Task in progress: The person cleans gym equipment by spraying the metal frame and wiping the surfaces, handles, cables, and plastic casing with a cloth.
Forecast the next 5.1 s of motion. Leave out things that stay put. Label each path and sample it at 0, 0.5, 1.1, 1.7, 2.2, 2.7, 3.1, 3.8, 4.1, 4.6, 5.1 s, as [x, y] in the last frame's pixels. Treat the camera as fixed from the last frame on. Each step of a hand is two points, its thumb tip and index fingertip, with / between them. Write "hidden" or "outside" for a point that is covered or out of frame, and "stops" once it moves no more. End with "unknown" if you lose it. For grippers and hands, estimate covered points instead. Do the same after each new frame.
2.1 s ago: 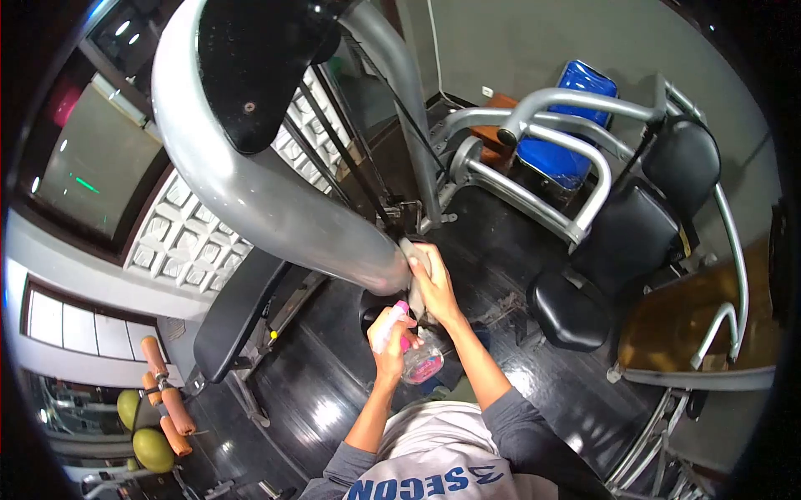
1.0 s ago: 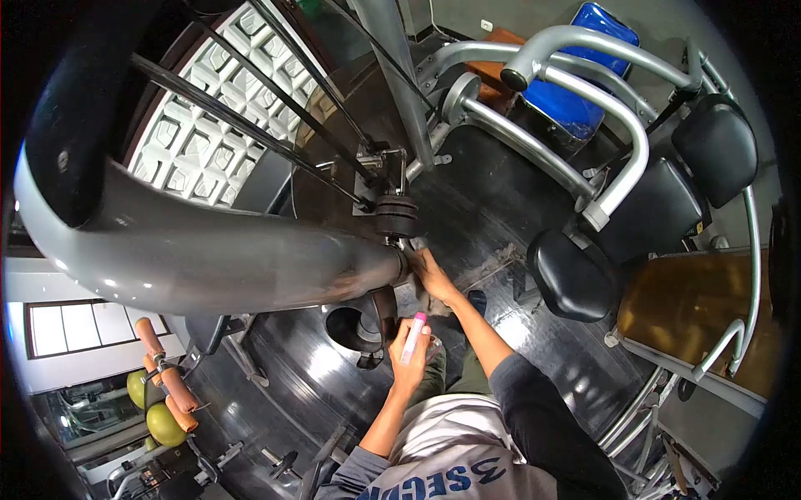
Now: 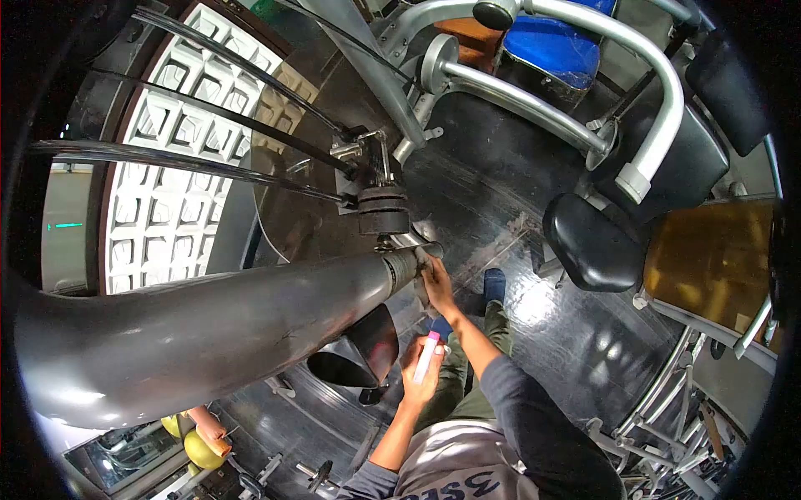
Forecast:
clear spray bottle with pink nozzle: [428, 360] [427, 357] [432, 351] [451, 342] [463, 321] [456, 285] [450, 287] [417, 289] [419, 286] [425, 289] [422, 281]
grey-beige cleaning cloth: [425, 275] [427, 287] [435, 274] [444, 283] [486, 264] [524, 264] [512, 247] [369, 211] [354, 213] [372, 216] [381, 212]
left hand: [440, 346]/[439, 347] [440, 342]/[438, 342] [443, 336]/[440, 338] [452, 321]/[454, 328] [429, 277]/[441, 283] [404, 245]/[412, 243] [412, 247]/[418, 249] [420, 265]/[421, 271] [417, 260]/[420, 267] [421, 266]/[424, 269] [414, 259]/[417, 262]
right hand: [421, 270]/[422, 256] [422, 275]/[424, 259] [428, 264]/[426, 255] [434, 275]/[431, 262] [483, 256]/[475, 234] [521, 254]/[509, 234] [502, 232]/[496, 210] [374, 225]/[363, 207] [361, 222]/[348, 211] [379, 224]/[365, 216] [390, 220]/[375, 206]

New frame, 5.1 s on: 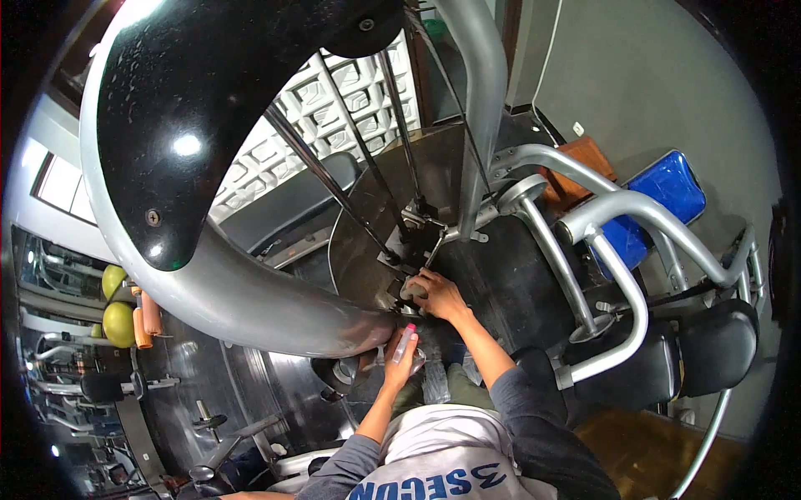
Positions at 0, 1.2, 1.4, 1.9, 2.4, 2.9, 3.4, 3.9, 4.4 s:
clear spray bottle with pink nozzle: [408, 350] [407, 348] [407, 347] [409, 344] [410, 343] [411, 344] [411, 344] [413, 342] [418, 333]
grey-beige cleaning cloth: [413, 291] [402, 278] [414, 289] [406, 278] [396, 280] [415, 285] [409, 284] [396, 279] [447, 286]
left hand: [413, 335]/[413, 336] [416, 336]/[415, 337] [416, 336]/[414, 337] [416, 329]/[416, 333] [416, 328]/[417, 331] [416, 328]/[417, 332] [416, 327]/[416, 329] [416, 325]/[415, 326] [418, 313]/[419, 315]
right hand: [415, 300]/[412, 285] [403, 288]/[398, 275] [416, 298]/[412, 284] [406, 284]/[402, 274] [396, 285]/[394, 275] [413, 292]/[412, 278] [409, 292]/[407, 278] [397, 284]/[392, 272] [442, 266]/[444, 254]

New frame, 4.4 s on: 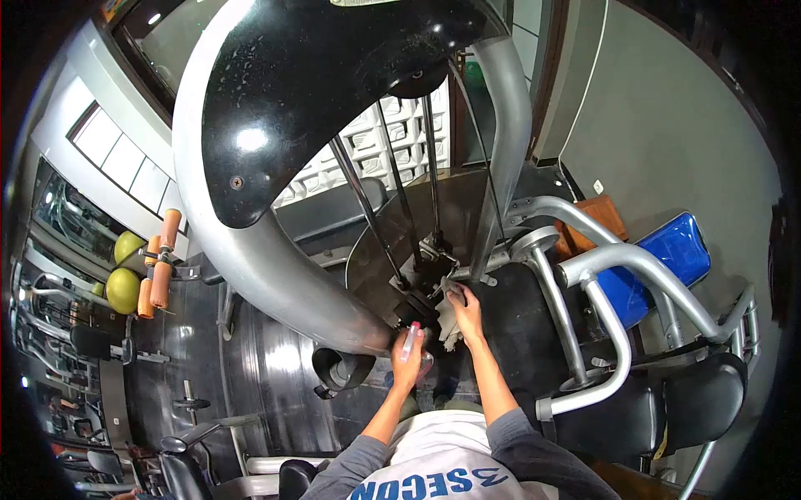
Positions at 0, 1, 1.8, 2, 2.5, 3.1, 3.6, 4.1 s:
clear spray bottle with pink nozzle: [416, 350] [450, 199] [472, 167] [472, 152] [478, 145] [460, 159] stops
grey-beige cleaning cloth: [449, 312] [506, 162] [515, 144] [501, 151] [500, 151] [502, 113] [482, 141] [474, 79]
left hand: [419, 331]/[420, 334] [452, 150]/[453, 145] [485, 138]/[483, 149] [481, 134]/[475, 139] [488, 126]/[479, 140] [461, 138]/[461, 140] [455, 134]/[454, 135] [452, 134]/[452, 138]
right hand: [448, 293]/[451, 284] [519, 131]/[506, 128] [484, 124]/[474, 130] [480, 136]/[477, 130] [480, 136]/[475, 127] [498, 103]/[484, 97] [465, 134]/[466, 130] [456, 75]/[458, 64]

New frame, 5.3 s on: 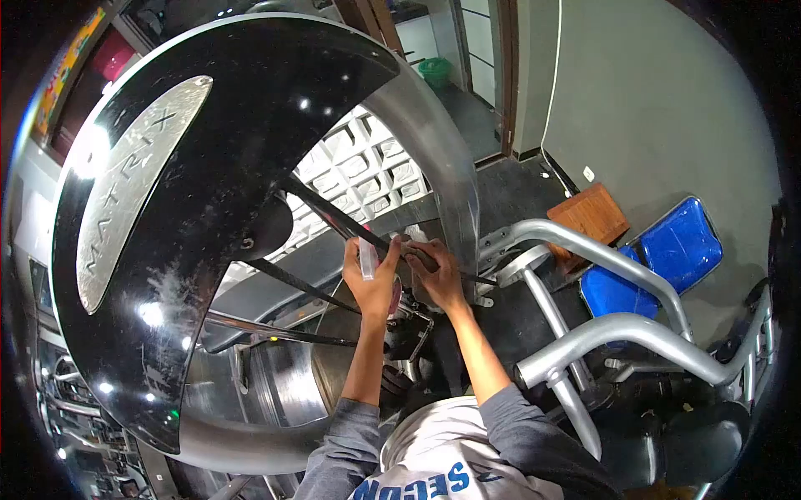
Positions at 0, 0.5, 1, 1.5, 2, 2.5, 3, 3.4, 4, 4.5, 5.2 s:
clear spray bottle with pink nozzle: [379, 278] [411, 284] [438, 283] [454, 294] [456, 301] [457, 294] [457, 293] [462, 291] [439, 299] [401, 319] [357, 346]
grey-beige cleaning cloth: [418, 254] [466, 283] [480, 286] [487, 292] [493, 289] [490, 302] [484, 300] [482, 291] [470, 288] [453, 281] [379, 270]
left hand: [393, 239]/[379, 244] [421, 259]/[416, 256] [445, 266]/[438, 261] [456, 281]/[451, 276] [458, 293]/[454, 286] [460, 285]/[457, 278] [462, 280]/[458, 271] [474, 277]/[467, 270] [451, 277]/[448, 281] [404, 289]/[403, 293] [359, 312]/[363, 316]
right hand: [410, 259]/[413, 247] [459, 276]/[462, 272] [473, 283]/[480, 281] [480, 289]/[483, 284] [488, 286]/[490, 282] [496, 290]/[496, 292] [496, 288]/[489, 286] [495, 284]/[485, 283] [486, 266]/[475, 270] [468, 259]/[454, 261] [408, 224]/[385, 218]

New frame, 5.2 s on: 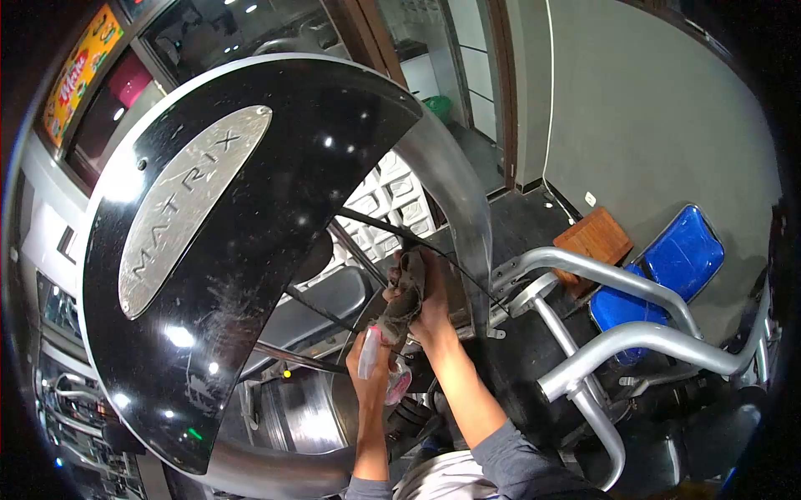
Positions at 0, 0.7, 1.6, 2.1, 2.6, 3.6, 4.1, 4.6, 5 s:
clear spray bottle with pink nozzle: [384, 370] [373, 370] [370, 333] [361, 343] [362, 337] [363, 352] [365, 356] [373, 353] [372, 367]
grey-beige cleaning cloth: [403, 297] [394, 298] [392, 279] [382, 279] [368, 263] [379, 277] [407, 309] [370, 283] [399, 309]
left hand: [386, 337]/[389, 341] [371, 338]/[370, 335] [361, 298]/[367, 299] [349, 312]/[355, 315] [353, 303]/[360, 307] [357, 315]/[362, 322] [361, 323]/[367, 326] [367, 321]/[373, 324] [369, 336]/[374, 341]
right hand: [429, 254]/[407, 249] [408, 260]/[385, 258] [385, 270]/[390, 252] [373, 279]/[382, 260] [368, 228]/[366, 240] [369, 279]/[380, 262] [399, 308]/[405, 295] [361, 285]/[377, 259] [391, 310]/[403, 294]

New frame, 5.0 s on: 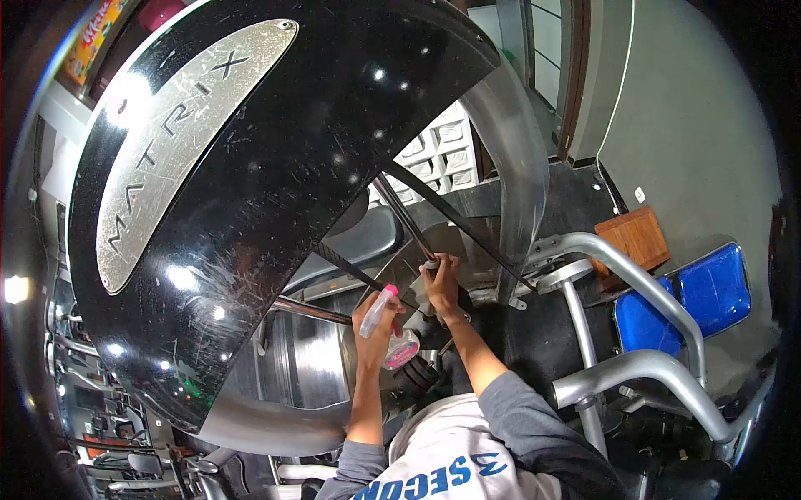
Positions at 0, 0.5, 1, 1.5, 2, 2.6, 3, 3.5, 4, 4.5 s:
clear spray bottle with pink nozzle: [390, 332] [390, 340] [399, 336] [412, 334] [403, 336] [417, 335] [420, 332] [413, 332] [377, 339] [353, 350]
grey-beige cleaning cloth: [429, 266] [438, 263] [431, 263] [441, 289] [458, 272] [439, 289] [436, 295] [435, 290] [380, 253] [393, 280]
left hand: [394, 299]/[398, 304] [393, 307]/[398, 314] [405, 302]/[409, 305] [419, 306]/[421, 307] [412, 310]/[412, 313] [428, 309]/[428, 314] [430, 309]/[431, 313] [416, 305]/[417, 310] [367, 313]/[372, 317] [348, 322]/[354, 323]
right hand: [420, 266]/[437, 251] [441, 248]/[444, 232] [433, 238]/[426, 238] [443, 294]/[452, 277] [447, 273]/[454, 261] [434, 276]/[443, 263] [431, 289]/[447, 274] [434, 279]/[441, 268] [383, 263]/[381, 244] [375, 285]/[380, 253]

